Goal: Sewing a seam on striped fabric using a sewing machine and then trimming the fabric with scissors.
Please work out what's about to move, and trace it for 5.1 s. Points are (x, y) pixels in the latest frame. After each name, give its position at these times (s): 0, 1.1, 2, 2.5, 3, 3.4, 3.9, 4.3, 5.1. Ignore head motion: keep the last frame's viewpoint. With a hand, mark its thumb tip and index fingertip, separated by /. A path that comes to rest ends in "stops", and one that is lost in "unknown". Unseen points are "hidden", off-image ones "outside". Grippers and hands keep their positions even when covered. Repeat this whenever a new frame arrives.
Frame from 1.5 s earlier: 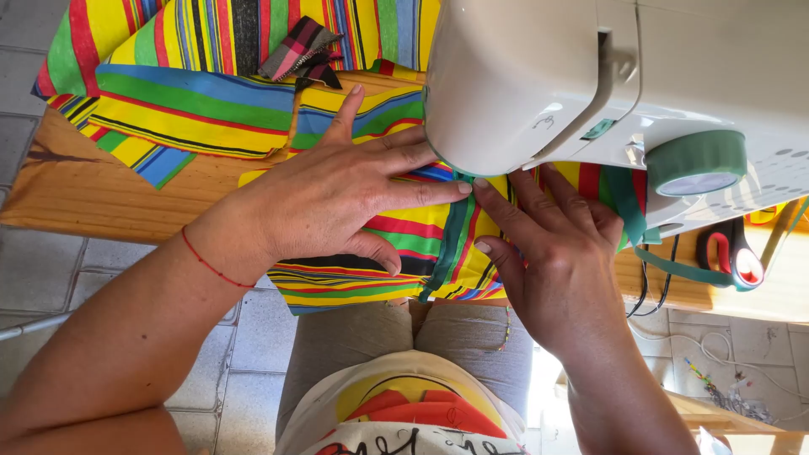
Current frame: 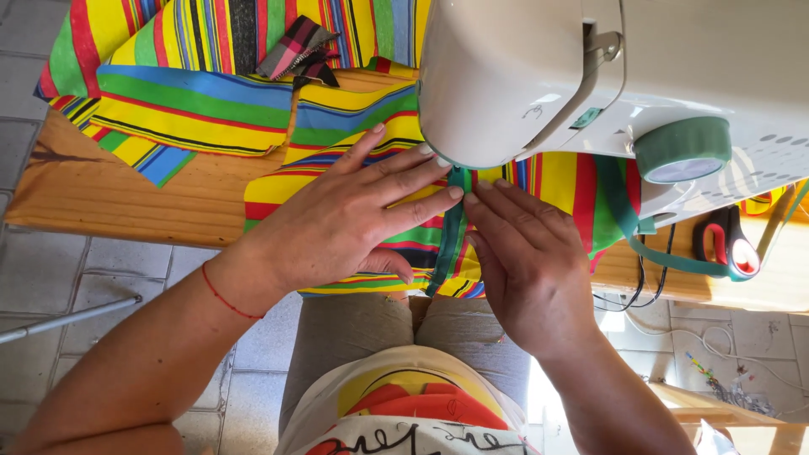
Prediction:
left hand: (413, 276)/(455, 194) (400, 276)/(458, 199) (396, 271)/(461, 189) (395, 265)/(461, 186) (395, 260)/(460, 181) (420, 275)/(457, 183) (405, 279)/(458, 196) (401, 272)/(461, 194) (400, 263)/(461, 185)
right hand: (472, 228)/(466, 202) (511, 182)/(499, 178) (513, 178)/(518, 204) (512, 176)/(523, 204) (510, 172)/(535, 209) (478, 198)/(475, 182) (483, 222)/(480, 185) (486, 213)/(481, 180) (484, 206)/(481, 170)

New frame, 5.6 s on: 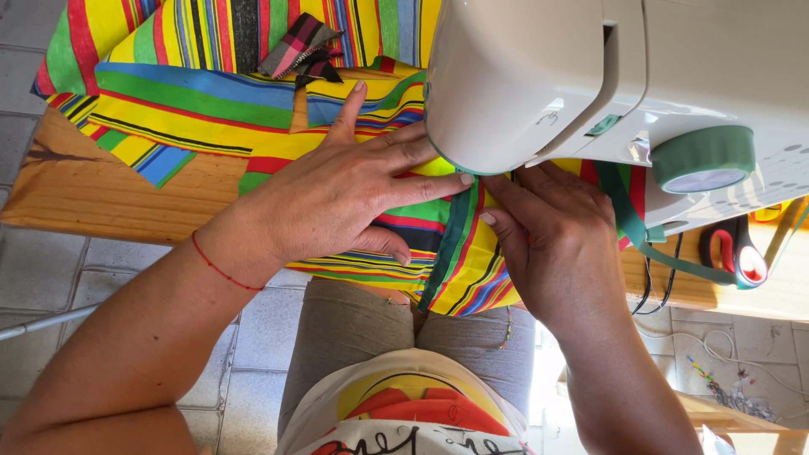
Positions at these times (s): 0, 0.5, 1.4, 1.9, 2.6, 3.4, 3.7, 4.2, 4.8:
left hand: (402, 262)/(464, 182) (420, 275)/(460, 198) (401, 281)/(461, 201) (401, 279)/(462, 195) (406, 268)/(462, 188) (398, 261)/(459, 183) (414, 272)/(461, 184) (406, 277)/(466, 199) (409, 280)/(470, 193)
right hand: (487, 208)/(488, 177) (475, 225)/(474, 197) (476, 231)/(477, 197) (478, 227)/(478, 190) (478, 223)/(481, 186) (483, 215)/(484, 182) (482, 229)/(487, 191) (471, 245)/(477, 201) (475, 239)/(479, 198)

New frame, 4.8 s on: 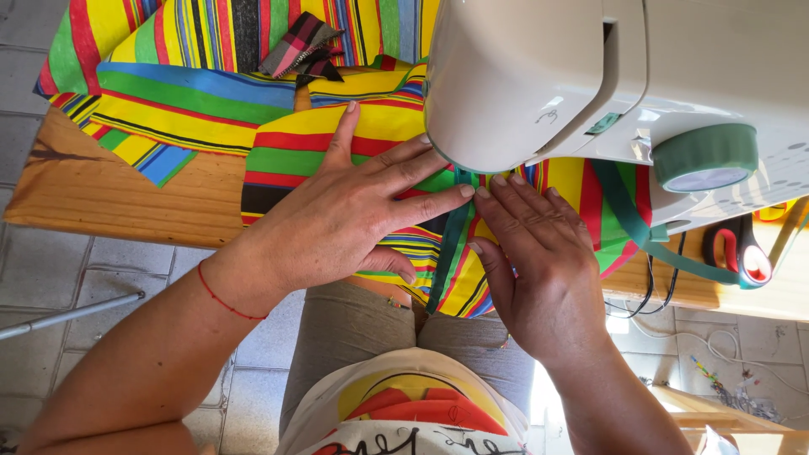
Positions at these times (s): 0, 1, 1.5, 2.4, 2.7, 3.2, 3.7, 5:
left hand: (409, 280)/(470, 192) (400, 268)/(470, 179) (419, 262)/(457, 173) (415, 260)/(455, 197) (399, 263)/(456, 201) (399, 268)/(458, 199) (400, 266)/(457, 193) (417, 282)/(455, 188)
right hand: (475, 239)/(479, 197) (481, 222)/(478, 183) (487, 231)/(495, 188) (485, 241)/(474, 207) (487, 256)/(475, 209) (490, 254)/(478, 210) (493, 244)/(480, 202) (481, 246)/(484, 196)

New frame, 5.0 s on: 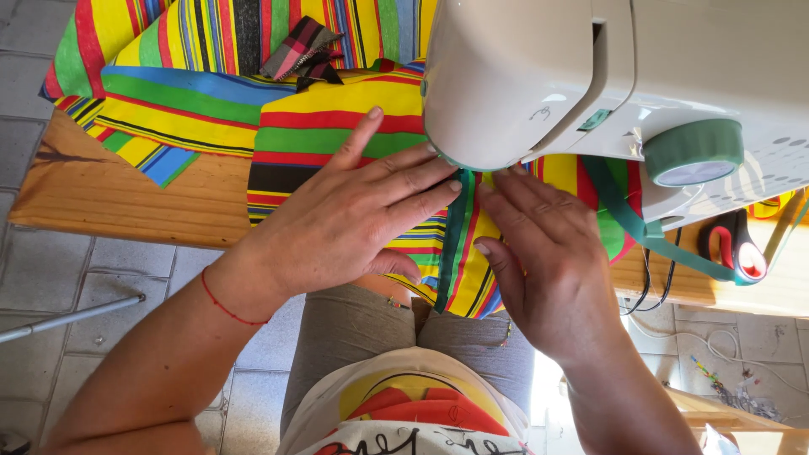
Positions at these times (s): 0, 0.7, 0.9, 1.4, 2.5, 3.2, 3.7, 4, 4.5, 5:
striped fabric piece with green seam tape: (444, 206) (447, 193) (447, 191) (448, 190) (447, 181) stops
left hand: (417, 278)/(454, 185) (403, 267)/(460, 202) (408, 268)/(460, 202) (399, 269)/(464, 203) (393, 265)/(459, 191) (400, 259)/(461, 186) (397, 257)/(459, 183) (399, 263)/(463, 176) (401, 266)/(463, 201) (401, 273)/(465, 196)
right hand: (480, 241)/(483, 192) (477, 248)/(478, 202) (477, 250)/(479, 201) (480, 244)/(480, 200) (474, 237)/(481, 189) (474, 231)/(482, 182) (475, 224)/(483, 179) (471, 239)/(493, 190) (465, 254)/(477, 203) (466, 250)/(479, 204)

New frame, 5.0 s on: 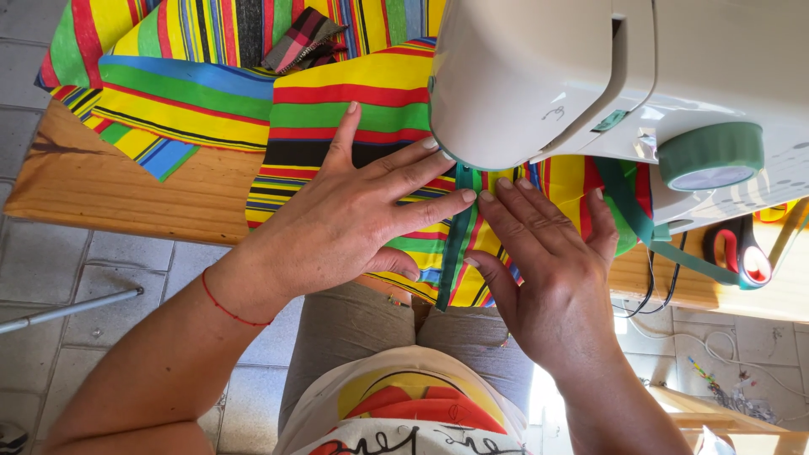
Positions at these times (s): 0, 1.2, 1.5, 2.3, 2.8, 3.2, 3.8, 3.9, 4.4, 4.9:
left hand: (402, 274)/(469, 197) (407, 269)/(472, 189) (407, 266)/(473, 187) (410, 259)/(471, 180) (425, 276)/(465, 189) (411, 274)/(468, 201) (407, 272)/(469, 192) (407, 272)/(467, 191) (409, 265)/(467, 187) (409, 260)/(467, 179)
right hand: (469, 252)/(483, 205) (472, 238)/(486, 190) (473, 234)/(487, 187) (476, 226)/(487, 180) (461, 257)/(482, 199) (464, 259)/(483, 205) (466, 252)/(484, 200) (466, 251)/(485, 200) (464, 249)/(485, 197) (465, 243)/(485, 188)

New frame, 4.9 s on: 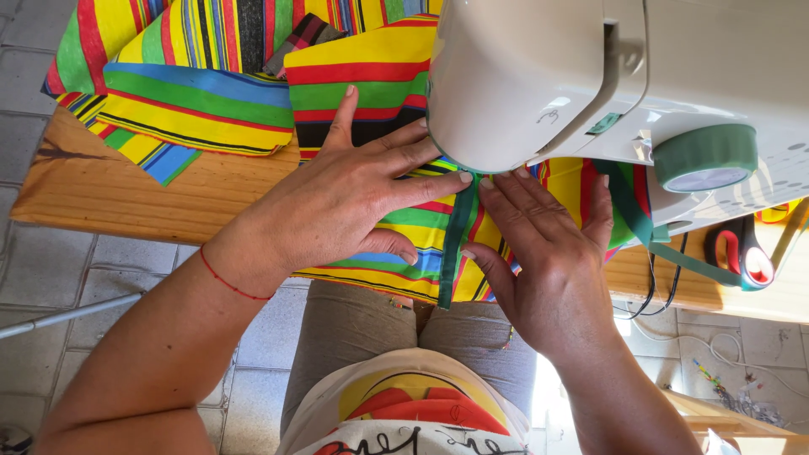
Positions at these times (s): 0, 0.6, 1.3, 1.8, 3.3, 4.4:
left hand: (408, 263)/(465, 183) (413, 279)/(469, 198) (414, 285)/(469, 197) (412, 279)/(470, 191) (427, 279)/(468, 193) (421, 278)/(467, 193)
right hand: (463, 246)/(483, 191) (464, 273)/(485, 211) (469, 259)/(486, 207) (471, 254)/(488, 206) (452, 267)/(476, 202) (462, 258)/(477, 202)

